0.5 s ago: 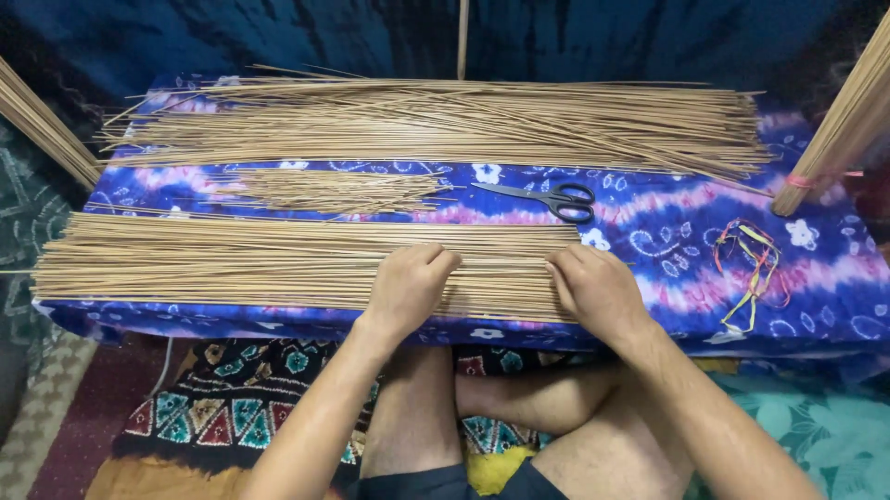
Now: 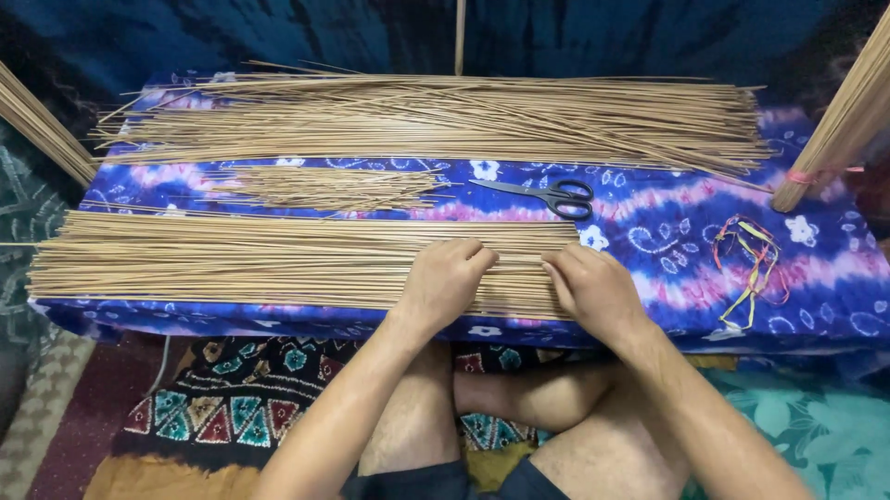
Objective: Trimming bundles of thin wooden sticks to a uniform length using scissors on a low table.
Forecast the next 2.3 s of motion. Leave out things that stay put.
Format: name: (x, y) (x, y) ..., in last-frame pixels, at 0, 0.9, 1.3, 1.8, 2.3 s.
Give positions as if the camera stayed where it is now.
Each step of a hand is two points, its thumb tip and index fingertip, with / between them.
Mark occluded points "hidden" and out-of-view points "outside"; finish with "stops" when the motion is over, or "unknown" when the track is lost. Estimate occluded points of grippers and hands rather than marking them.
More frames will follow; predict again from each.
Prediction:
long thin wooden stick: (278, 253) (304, 219) (303, 226) stops
left hand: (486, 254)/(487, 263) (461, 226)/(459, 225) (453, 244)/(458, 236) (455, 246)/(460, 235) (458, 245)/(461, 243)
right hand: (550, 267)/(548, 263) (584, 236)/(585, 231) (586, 248)/(583, 241) (587, 249)/(584, 241) (583, 263)/(578, 254)

